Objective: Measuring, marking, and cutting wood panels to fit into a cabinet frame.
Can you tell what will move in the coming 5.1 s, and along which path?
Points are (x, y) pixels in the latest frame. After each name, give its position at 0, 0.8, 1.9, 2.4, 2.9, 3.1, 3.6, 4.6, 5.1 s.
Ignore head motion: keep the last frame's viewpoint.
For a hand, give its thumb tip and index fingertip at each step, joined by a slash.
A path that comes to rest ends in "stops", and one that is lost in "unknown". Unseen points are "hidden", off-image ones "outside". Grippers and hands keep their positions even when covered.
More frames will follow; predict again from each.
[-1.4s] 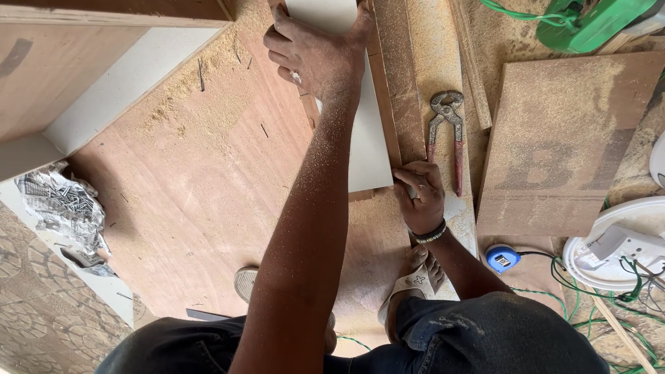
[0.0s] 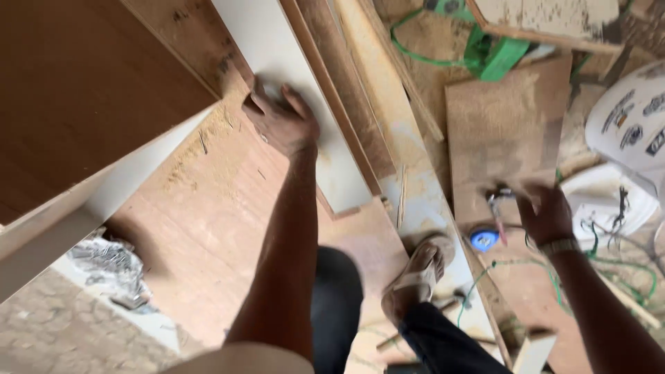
red-handled pincers: (500, 208) (487, 214) stops
green circular saw with wooden base: (511, 33) (546, 1) (428, 213) (409, 208) (378, 198) (362, 189) (389, 120) (445, 88) (445, 88)
narrow white laminated panel: (296, 93) (279, 77) (298, 107) (302, 111) (343, 132) (348, 130) (304, 124) (270, 89) (285, 63)
left hand: (283, 84)/(252, 79) (280, 91)/(256, 82) (277, 89)/(251, 82) (277, 85)/(248, 78) (308, 92)/(306, 102) (309, 97)/(305, 106) (273, 86)/(246, 80) (259, 85)/(234, 79) (251, 5)/outside
right hand: (524, 194)/(522, 185) outside/(585, 16) (449, 270)/(426, 258) (450, 270)/(425, 250) (454, 247)/(424, 228) (451, 235)/(422, 215) (537, 122)/(494, 110) (399, 190)/(393, 188) (343, 147)/(347, 153)

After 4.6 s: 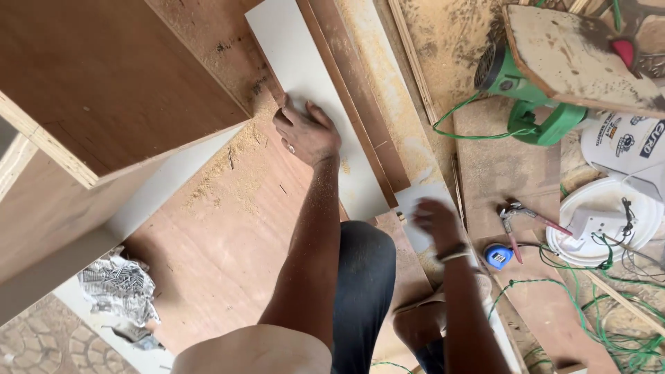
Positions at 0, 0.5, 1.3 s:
narrow white laminated panel: (317, 104) (328, 82) (328, 77)
left hand: (308, 99)/(284, 95) (303, 32)/(265, 20) (329, 29)/(264, 18)
right hand: (429, 201)/(423, 199) (379, 157)/(382, 164) (340, 165)/(383, 132)

